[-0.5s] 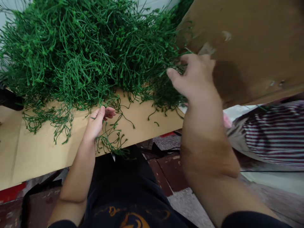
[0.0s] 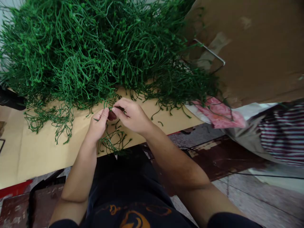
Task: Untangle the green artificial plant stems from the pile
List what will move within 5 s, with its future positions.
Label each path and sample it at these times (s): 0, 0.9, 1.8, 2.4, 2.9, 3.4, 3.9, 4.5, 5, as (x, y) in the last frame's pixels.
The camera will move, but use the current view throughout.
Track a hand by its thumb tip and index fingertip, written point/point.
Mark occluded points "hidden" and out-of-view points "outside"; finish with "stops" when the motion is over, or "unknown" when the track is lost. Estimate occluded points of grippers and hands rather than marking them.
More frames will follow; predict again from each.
tangled bunch of green plastic stems: (112, 136) (110, 137) (109, 138) (107, 140) (101, 141) (105, 141) (108, 139) (106, 140) (94, 136)
green plastic sprig: hidden hidden hidden (112, 114) (117, 104) hidden hidden hidden hidden
left hand: (111, 107)/(114, 120) (110, 110)/(110, 109) (109, 107)/(105, 117) (100, 104)/(101, 123) (98, 102)/(98, 119) (110, 109)/(107, 120) (112, 110)/(111, 120) (103, 109)/(103, 123) (73, 99)/(80, 111)
right hand: (112, 110)/(114, 114) (107, 112)/(108, 112) (108, 110)/(113, 119) (116, 109)/(121, 118) (120, 99)/(123, 109) (159, 79)/(172, 64) (110, 114)/(112, 116) (119, 106)/(125, 120) (168, 61)/(163, 70)

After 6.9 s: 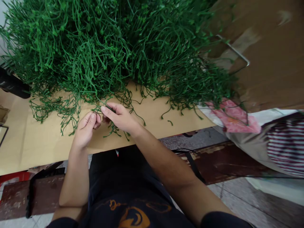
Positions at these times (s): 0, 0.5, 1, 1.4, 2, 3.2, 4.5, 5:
tangled bunch of green plastic stems: (104, 118) (102, 116) (106, 120) (102, 120) (101, 121) (112, 123) (100, 120) (92, 117)
left hand: (95, 113)/(99, 124) (92, 122)/(92, 134) (79, 112)/(81, 116) (92, 113)/(90, 112) (91, 113)/(92, 122) (113, 98)/(115, 96) (101, 109)/(99, 106) (91, 103)/(90, 108)
right hand: (99, 108)/(106, 116) (93, 107)/(106, 113) (98, 99)/(102, 112) (93, 105)/(101, 114) (89, 108)/(96, 118) unknown

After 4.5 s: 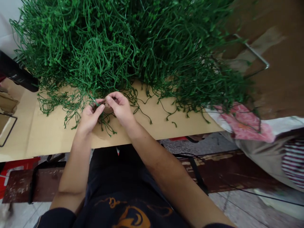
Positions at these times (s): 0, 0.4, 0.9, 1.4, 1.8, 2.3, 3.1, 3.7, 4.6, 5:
tangled bunch of green plastic stems: (103, 116) (96, 112) (102, 114) (102, 113) (101, 114) (100, 116) (98, 122) (98, 118) (95, 111) (97, 115)
left hand: (105, 104)/(103, 102) (95, 99)/(94, 103) (98, 102)/(98, 106) (106, 106)/(105, 106) (104, 105)/(101, 105) (104, 107)/(104, 112) (100, 109)/(95, 124) (102, 107)/(97, 121) (105, 107)/(102, 114) (108, 110)/(107, 120)
right hand: (105, 96)/(108, 99) (97, 121)/(102, 122) (110, 101)/(114, 110) (111, 99)/(115, 109) (100, 113)/(108, 114) (103, 116)/(110, 118) (104, 119)/(109, 122) (110, 115)/(107, 115) (108, 100)/(114, 111) (107, 102)/(111, 116)

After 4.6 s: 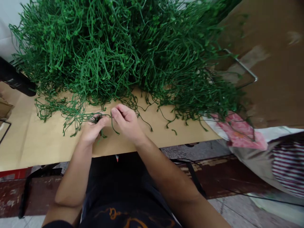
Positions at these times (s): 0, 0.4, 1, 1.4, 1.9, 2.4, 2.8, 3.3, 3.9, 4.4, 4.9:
tangled bunch of green plastic stems: (97, 120) (99, 124) (100, 124) (102, 121) (102, 120) (100, 121) (99, 121) (97, 120) (98, 123) (87, 126) (97, 118)
left hand: (108, 116)/(103, 122) (111, 119)/(109, 128) (97, 110)/(107, 116) (97, 107)/(106, 112) (104, 114)/(106, 115) (103, 114)/(102, 114) (102, 112)/(102, 115) (103, 112)/(100, 112) (96, 112)/(98, 123) (80, 104)/(84, 121) (106, 113)/(105, 113)
right hand: (111, 109)/(116, 119) (110, 111)/(114, 125) (144, 97)/(147, 107) (189, 81)/(190, 80) (110, 116)/(114, 123) (104, 118)/(108, 119) (103, 117)/(108, 119) (102, 117)/(106, 120) (106, 115)/(109, 125) (112, 108)/(115, 118) (102, 120)/(108, 122)

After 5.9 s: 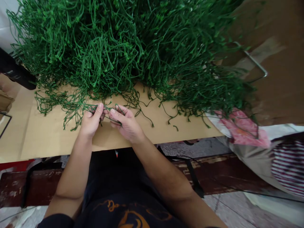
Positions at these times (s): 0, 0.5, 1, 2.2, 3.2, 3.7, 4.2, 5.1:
tangled bunch of green plastic stems: (97, 112) (84, 115) (88, 111) (99, 109) (100, 109) (101, 109) (103, 109) (103, 111)
green plastic sprig: (116, 118) (123, 115) hidden hidden hidden hidden hidden hidden
left hand: (103, 104)/(106, 112) (69, 96)/(76, 113) (82, 96)/(92, 104) (97, 101)/(108, 102) (107, 109)/(104, 105) (107, 107)/(108, 108) (111, 109)/(112, 106) (113, 107)/(105, 120)
right hand: (110, 111)/(114, 115) (115, 112)/(117, 117) (207, 67)/(203, 58) (104, 110)/(106, 113) (110, 114)/(115, 115) (109, 112)/(115, 108) (114, 110)/(116, 114) (111, 110)/(115, 119)

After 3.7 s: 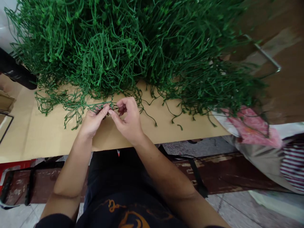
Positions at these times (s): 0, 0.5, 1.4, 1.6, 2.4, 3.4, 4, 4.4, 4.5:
left hand: (109, 107)/(109, 107) (113, 108)/(114, 105) (114, 106)/(107, 120) (107, 102)/(100, 119) (114, 107)/(112, 107) (96, 99)/(109, 104) (105, 102)/(113, 106) (100, 99)/(104, 107) (99, 98)/(104, 106)
right hand: (111, 112)/(117, 108) (115, 110)/(117, 113) (112, 109)/(116, 118) (117, 107)/(119, 118) (119, 110)/(118, 112) (115, 115)/(113, 118) (107, 113)/(108, 116) (104, 114)/(105, 118) (103, 114)/(104, 117)

